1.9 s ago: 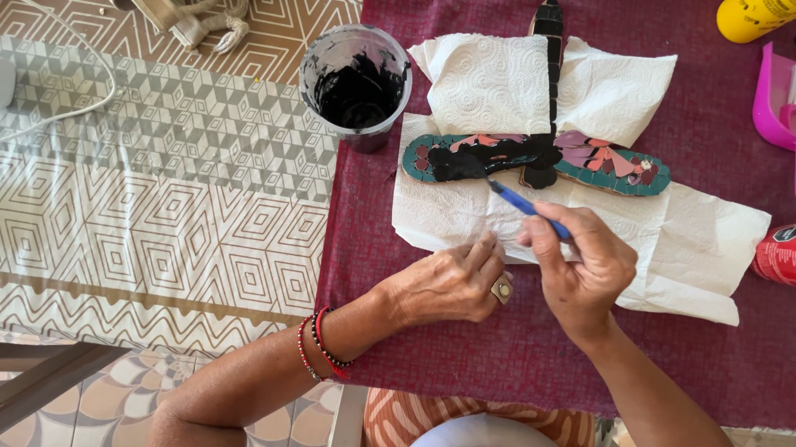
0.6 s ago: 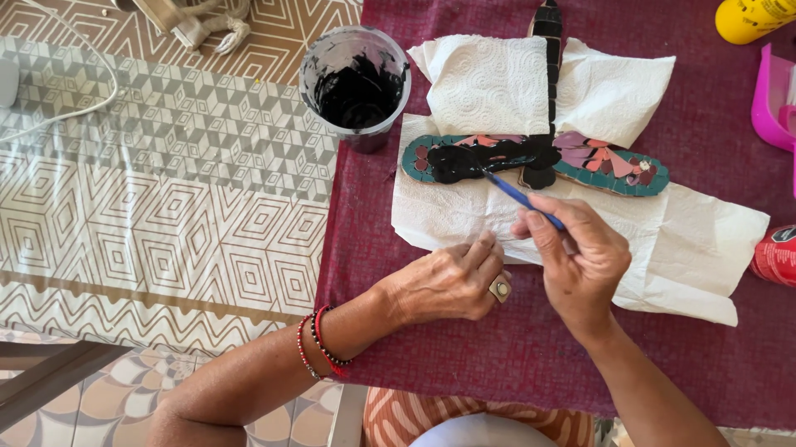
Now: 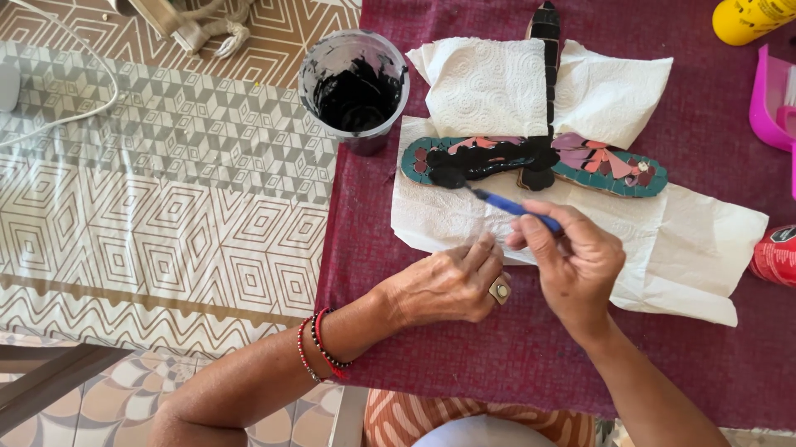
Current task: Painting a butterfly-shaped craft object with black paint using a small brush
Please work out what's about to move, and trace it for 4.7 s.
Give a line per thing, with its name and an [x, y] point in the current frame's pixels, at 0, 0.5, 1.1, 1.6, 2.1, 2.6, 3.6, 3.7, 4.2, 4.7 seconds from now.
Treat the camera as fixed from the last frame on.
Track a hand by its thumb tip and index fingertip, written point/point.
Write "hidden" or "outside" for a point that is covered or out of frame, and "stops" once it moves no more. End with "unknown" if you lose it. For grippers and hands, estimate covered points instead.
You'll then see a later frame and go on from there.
small blue-handled brush: [504, 204] [513, 193] [521, 197] [520, 198] [569, 186] [536, 189] [501, 191] [500, 188] [510, 189] [488, 197]
left hand: [476, 289]/[486, 266] [477, 286]/[486, 266] [476, 285]/[488, 266] [506, 271]/[488, 275] [507, 272]/[488, 275] [485, 280]/[490, 264] [476, 286]/[481, 267] stops
right hand: [523, 217]/[524, 206] [536, 208]/[536, 197] [547, 210]/[546, 199] [547, 212]/[541, 202] [588, 197]/[588, 186] [556, 201]/[558, 189] [526, 205]/[525, 194] [522, 200]/[521, 189] [534, 204]/[533, 192] [510, 216]/[510, 201]

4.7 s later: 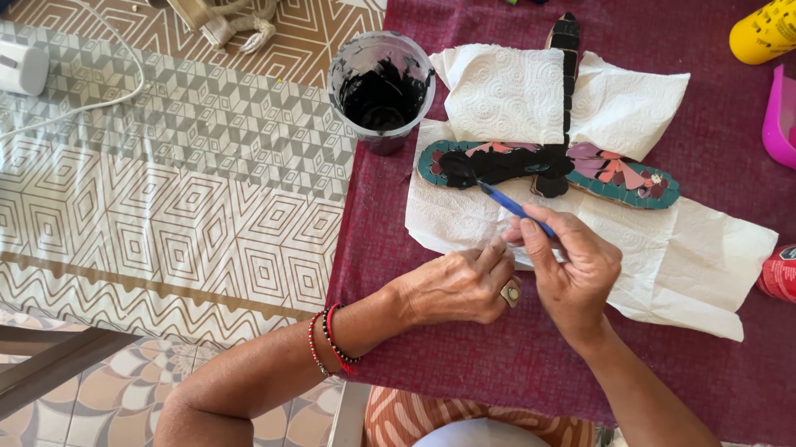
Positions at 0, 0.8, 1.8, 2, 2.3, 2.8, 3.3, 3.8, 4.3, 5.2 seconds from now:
small blue-handled brush: [504, 201] [493, 207] [508, 208] [512, 205] [507, 197] [504, 198] [522, 190] [515, 189] [510, 187] [527, 183]
right hand: [525, 220]/[525, 206] [516, 227]/[515, 212] [534, 223]/[533, 212] [537, 219]/[536, 208] [530, 213]/[528, 202] [530, 210]/[530, 199] [545, 204]/[544, 192] [534, 205]/[534, 189] [529, 206]/[527, 190] [550, 201]/[548, 185]

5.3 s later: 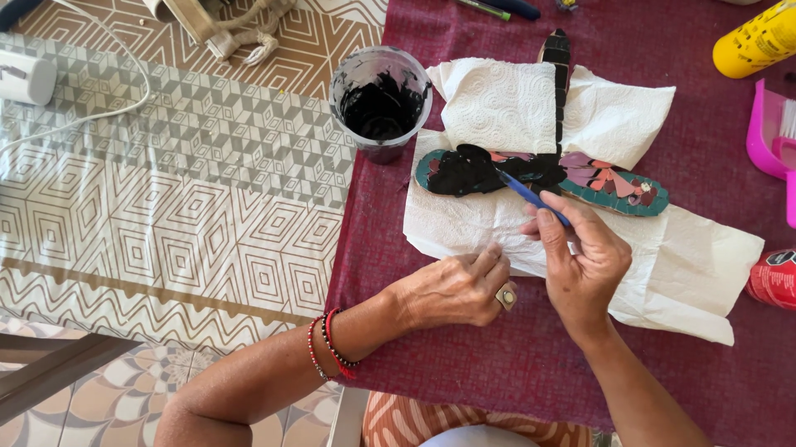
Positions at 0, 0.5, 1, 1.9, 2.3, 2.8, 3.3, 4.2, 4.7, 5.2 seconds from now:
small blue-handled brush: [521, 190] [532, 192] [531, 189] [551, 191] [543, 192] [549, 193] [554, 194] [535, 202] [501, 204] [482, 210]
right hand: [542, 209]/[541, 193] [553, 208]/[551, 194] [549, 208]/[548, 194] [576, 210]/[573, 197] [563, 209]/[562, 197] [571, 210]/[566, 195] [573, 209]/[573, 198] [555, 220]/[554, 208] [519, 222]/[519, 209] [501, 229]/[501, 216]

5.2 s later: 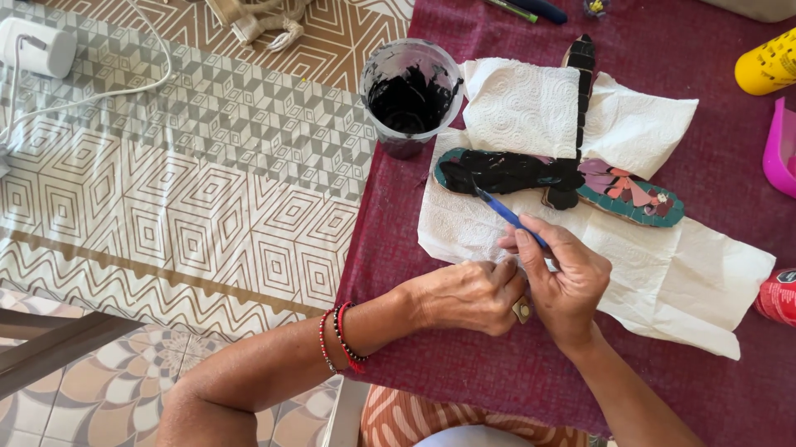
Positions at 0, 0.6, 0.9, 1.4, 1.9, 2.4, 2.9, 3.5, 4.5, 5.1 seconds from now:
small blue-handled brush: [502, 211] [501, 217] [503, 216] [515, 203] [541, 164] [527, 164] [514, 172] [529, 160] [545, 156] [526, 160]
left hand: [498, 301]/[495, 291] [498, 295]/[496, 290] [496, 295]/[495, 291] [496, 291]/[492, 292] [510, 279]/[486, 302] [488, 296]/[497, 290] stops
right hand: [520, 231]/[521, 218] [520, 236]/[520, 222] [520, 234]/[520, 220] [535, 218]/[536, 205] [584, 150]/[568, 153] [560, 157]/[544, 160] [548, 165]/[533, 168] [563, 156]/[547, 157] [584, 141]/[561, 148] [563, 159]/[542, 158]

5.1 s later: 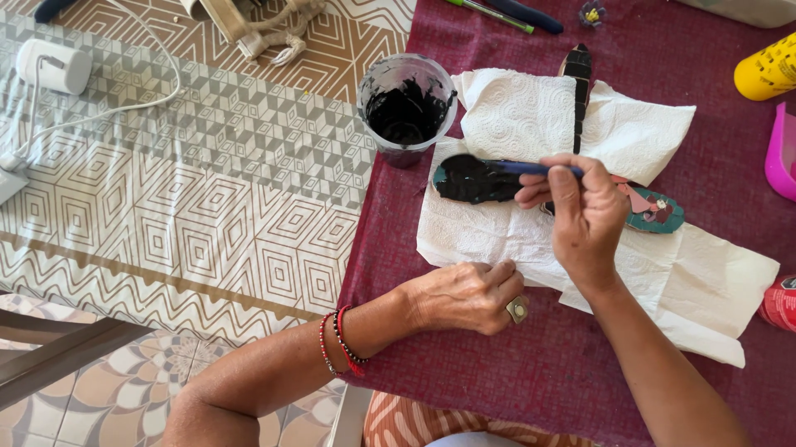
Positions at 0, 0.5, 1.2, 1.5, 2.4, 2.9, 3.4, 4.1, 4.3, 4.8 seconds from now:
small blue-handled brush: [522, 168] [512, 179] [516, 180] [518, 177] [518, 176] [514, 182] [510, 183] [508, 187] [515, 190] [509, 206]
left hand: [486, 299]/[495, 293] [490, 298]/[490, 297] [493, 293]/[489, 297] [494, 295]/[493, 296] [493, 296]/[492, 296] [492, 296]/[493, 294] [496, 296]/[490, 297] [498, 293]/[491, 297] [498, 292]/[488, 297] [495, 305]/[491, 310]
right hand: [558, 166]/[538, 165] [544, 187]/[532, 181] [544, 192]/[532, 186] [550, 188]/[535, 181] [550, 183]/[535, 177] [541, 194]/[528, 184] [540, 200]/[528, 189] [536, 206]/[526, 196] [540, 206]/[531, 191] [520, 225]/[517, 218]

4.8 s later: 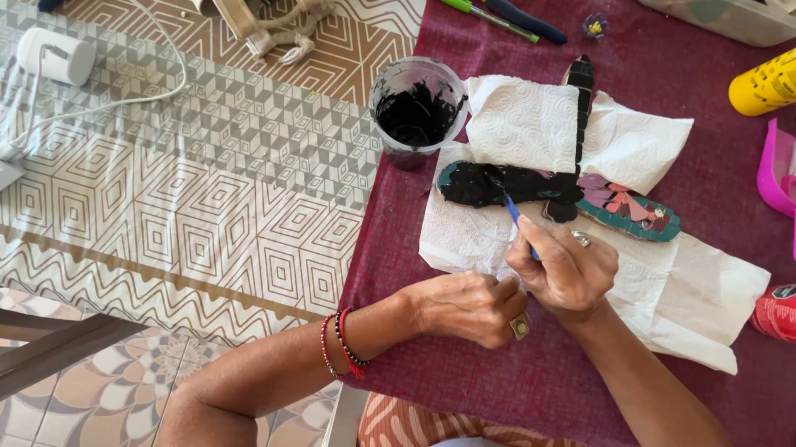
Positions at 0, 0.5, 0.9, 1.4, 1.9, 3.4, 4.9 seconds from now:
small blue-handled brush: [512, 211] [500, 208] [492, 201] [499, 194] [500, 194] [524, 181] [513, 196]
right hand: [523, 230]/[520, 223] [513, 225]/[513, 218] [505, 218]/[505, 212] [514, 208]/[512, 200] [522, 206]/[517, 198] [550, 187]/[540, 181] [527, 208]/[526, 200]

